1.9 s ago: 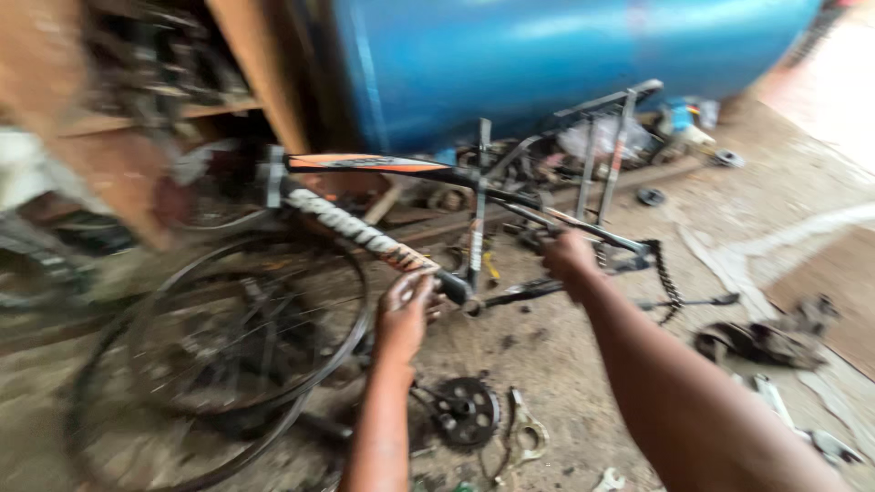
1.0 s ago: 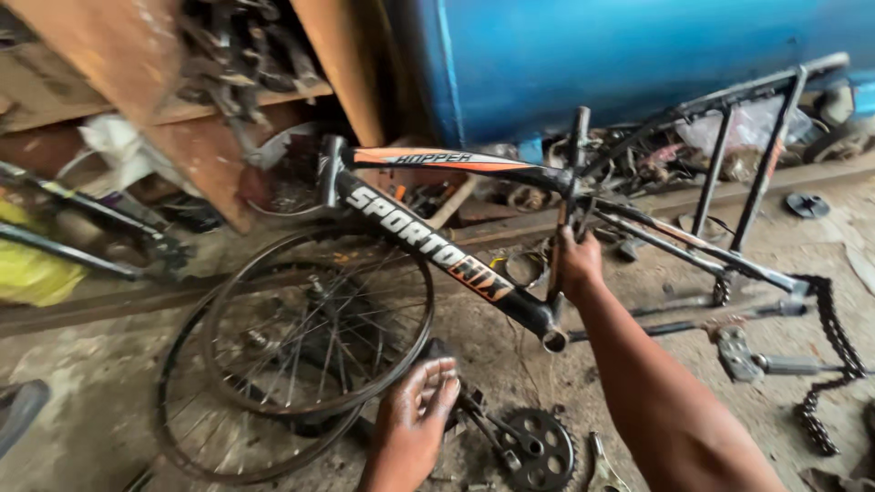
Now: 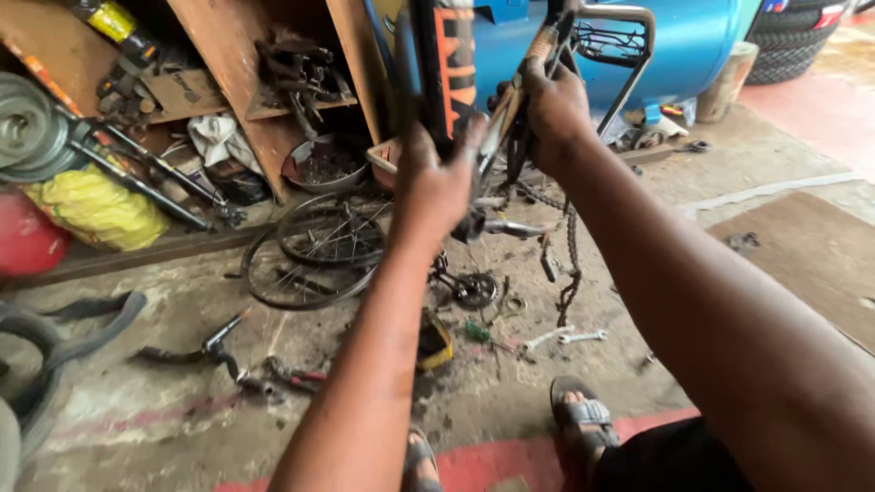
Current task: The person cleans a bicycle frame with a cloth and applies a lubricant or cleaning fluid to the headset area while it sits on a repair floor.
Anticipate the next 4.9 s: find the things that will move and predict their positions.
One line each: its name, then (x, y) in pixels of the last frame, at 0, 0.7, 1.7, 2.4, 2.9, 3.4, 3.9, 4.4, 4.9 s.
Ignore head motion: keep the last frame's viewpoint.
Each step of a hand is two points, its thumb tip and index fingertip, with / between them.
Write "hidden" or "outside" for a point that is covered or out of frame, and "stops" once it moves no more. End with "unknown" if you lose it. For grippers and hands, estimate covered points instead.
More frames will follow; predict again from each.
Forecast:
black and orange bicycle frame: (526, 82) (541, 234) (573, 341) (489, 361) (455, 367) (441, 338) (441, 316) (439, 315) (445, 325)
dirty toothbrush: (558, 57) (583, 207) (680, 208) (518, 227) (476, 242) (486, 358) (487, 368) (487, 378) (488, 386)
left hand: (484, 124)/(436, 101) (565, 238)/(529, 204) (475, 238)/(488, 239) (409, 329)/(447, 332) (433, 324)/(394, 311) (430, 288)/(390, 255) (428, 266)/(392, 240) (425, 264)/(389, 239) (445, 291)/(390, 249)
right hand: (525, 68)/(518, 71) (552, 199)/(535, 203) (646, 228)/(637, 234) (502, 257)/(503, 263) (469, 264)/(467, 272) (498, 364)/(498, 357) (472, 390)/(475, 395) (476, 390)/(479, 391) (501, 403)/(491, 397)

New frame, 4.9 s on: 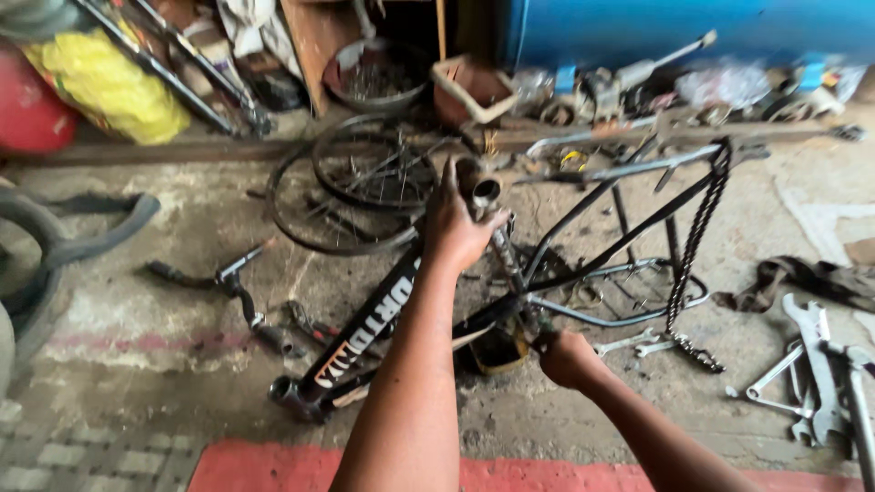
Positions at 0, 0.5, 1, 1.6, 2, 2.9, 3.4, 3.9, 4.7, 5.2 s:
black and orange bicycle frame: (507, 257) (529, 290) (526, 294) (523, 292) (518, 289) (522, 280) (518, 275) (528, 281) (520, 283) (509, 259)
dirty toothbrush: (530, 332) (608, 232) (572, 239) (508, 212) (518, 230) (539, 267) (540, 241) (555, 244) (563, 287) (562, 317)
left hand: (511, 217)/(448, 157) (534, 252)/(472, 193) (537, 259)/(476, 202) (531, 254)/(477, 205) (520, 248)/(480, 204) (497, 243)/(470, 192) (492, 241)/(466, 191) (520, 246)/(471, 183) (501, 241)/(462, 192) (487, 225)/(456, 181)
right hand: (545, 351)/(532, 345) (639, 266)/(614, 237) (604, 234)/(578, 233) (554, 197)/(530, 201) (535, 210)/(537, 211) (561, 284)/(536, 262) (554, 243)/(538, 242) (565, 269)/(565, 234) (575, 316)/(567, 294) (519, 342)/(519, 344)

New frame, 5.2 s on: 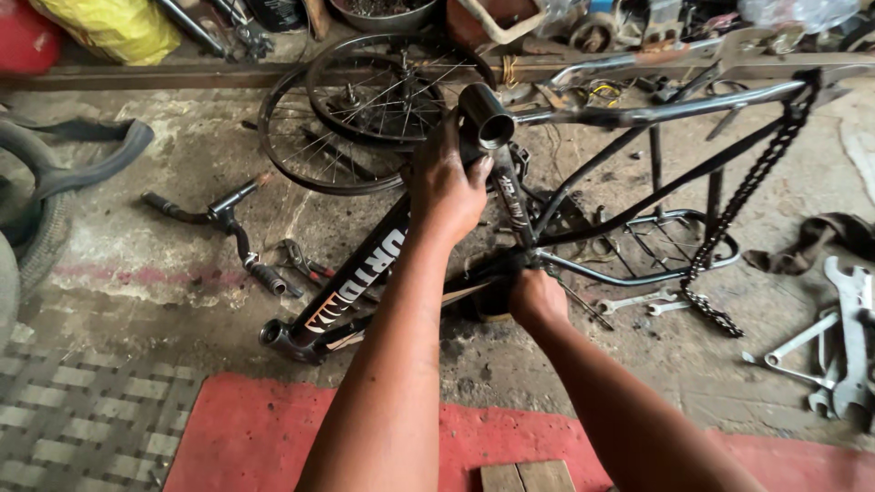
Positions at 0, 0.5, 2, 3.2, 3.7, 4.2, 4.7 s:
black and orange bicycle frame: (511, 198) (519, 216) (519, 213) (524, 212) (523, 222) (522, 227) (545, 230)
dirty toothbrush: (567, 265) (566, 286) (532, 160) (529, 159) (647, 159) (622, 145) (633, 241)
left hand: (488, 158)/(453, 105) (510, 175)/(447, 113) (521, 166)/(444, 107) (518, 169)/(443, 107) (521, 168)/(448, 107) (519, 174)/(448, 111) (650, 145)/(596, 80)
right hand: (521, 290)/(521, 291) (579, 298)/(575, 298) (536, 175)/(536, 160) (544, 180)/(548, 163) (667, 196)/(656, 177) (648, 141)/(639, 139) (644, 237)/(631, 235)

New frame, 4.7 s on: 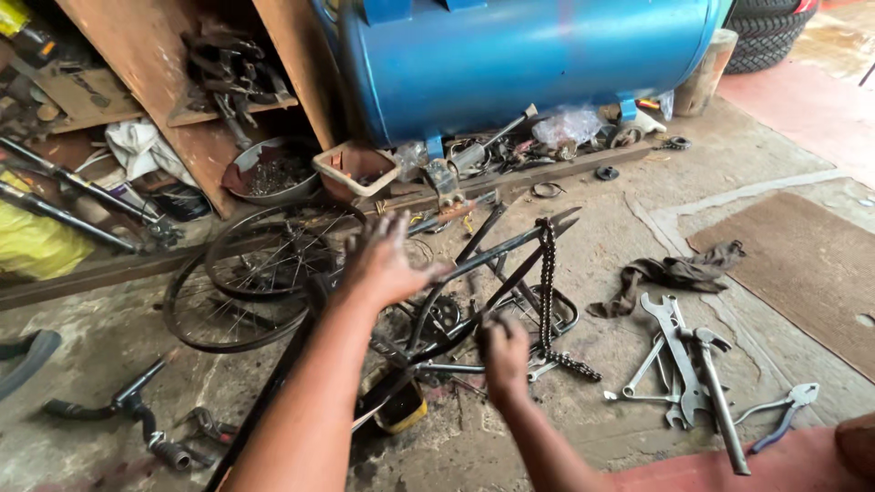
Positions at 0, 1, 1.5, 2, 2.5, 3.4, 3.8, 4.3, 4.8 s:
black and orange bicycle frame: (390, 335) (362, 311) (369, 308) (362, 311) (362, 315) (364, 312) (368, 314) (365, 309) (379, 324)
dirty toothbrush: (485, 323) (408, 386) (348, 293) (325, 299) (322, 296) (327, 298) (331, 286) (333, 296) (379, 325)
left hand: (442, 258)/(399, 222) (310, 229)/(319, 239) (291, 245)/(299, 266) (283, 249)/(291, 276) (279, 248)/(287, 276) (280, 246)/(288, 278) (280, 246)/(288, 274) (284, 246)/(295, 275) (341, 300)/(321, 293)
right hand: (491, 317)/(484, 318) (421, 383)/(426, 383) (348, 311)/(347, 303) (322, 313)/(317, 315) (311, 311)/(311, 311) (321, 319)/(332, 313) (328, 303)/(338, 298) (331, 309)/(335, 308) (394, 338)/(397, 333)

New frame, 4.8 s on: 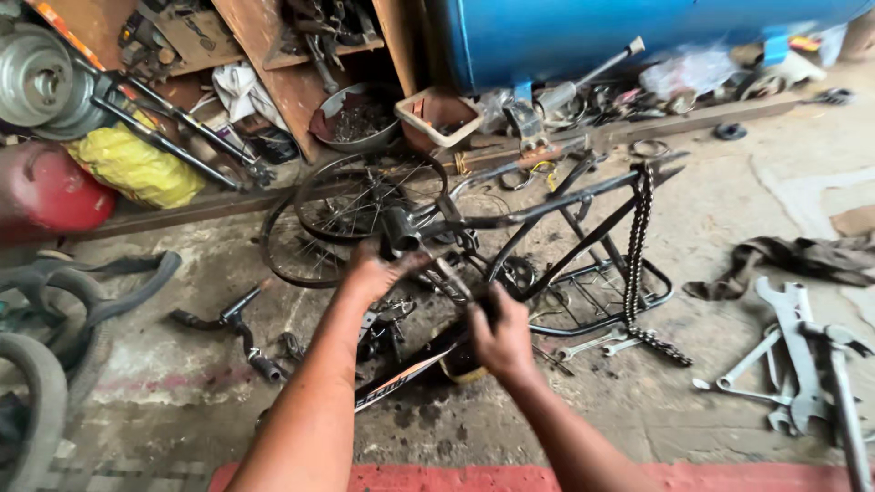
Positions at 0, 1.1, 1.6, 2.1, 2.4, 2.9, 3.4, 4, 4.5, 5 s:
black and orange bicycle frame: (458, 283) (517, 312) (655, 176) (692, 97) (731, 95) (697, 143) (624, 207) (627, 188) (631, 181) (646, 185)
dirty toothbrush: (458, 284) (567, 126) outside outside (854, 72) (735, 75) (528, 192) (540, 187) (636, 152) (565, 231)
left hand: (422, 255)/(403, 247) (505, 305)/(477, 264) (701, 119)/(589, 3) outside/(684, 5) outside (622, 74)/(591, 38) (436, 113)/(449, 106) (442, 104)/(453, 94) (479, 95)/(466, 89) (534, 106)/(500, 99)
right hand: (473, 300)/(476, 295) (589, 156)/(588, 172) outside outside (851, 86)/(811, 90) (738, 109)/(740, 92) (547, 213)/(542, 200) (554, 217)/(545, 207) (639, 195)/(620, 191) (605, 242)/(603, 225)

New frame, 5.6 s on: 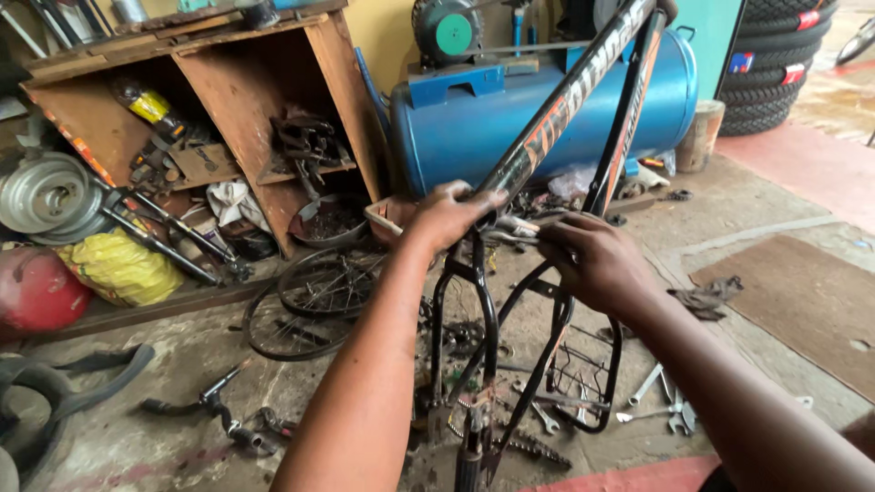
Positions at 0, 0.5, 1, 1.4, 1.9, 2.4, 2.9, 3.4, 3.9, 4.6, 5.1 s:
black and orange bicycle frame: (526, 228) (536, 234) (541, 237) (537, 230) (559, 231) (562, 222) (559, 225) (555, 217) (548, 233) (523, 235) (492, 240)
dirty toothbrush: (522, 239) (495, 248) (490, 270) (557, 240) (545, 218) (548, 204) (553, 210) (548, 210) (563, 323) hidden hidden
left hand: (504, 195)/(468, 191) (509, 196)/(466, 189) (511, 197)/(469, 190) (491, 171)/(467, 181) (522, 168)/(516, 183) (521, 166)/(517, 190) (523, 161)/(507, 168) (518, 163)/(500, 166) (499, 178)/(487, 170) (482, 194)/(470, 178) (456, 207)/(439, 181)
right hand: (546, 246)/(546, 233) (499, 260)/(495, 243) (496, 277)/(493, 268) (565, 243)/(563, 240) (570, 223)/(561, 220) (569, 217)/(562, 229) (578, 221)/(573, 222) (578, 218)/(578, 223) (567, 338)/(555, 330) (450, 397)/(448, 392) (430, 395)/(432, 374)

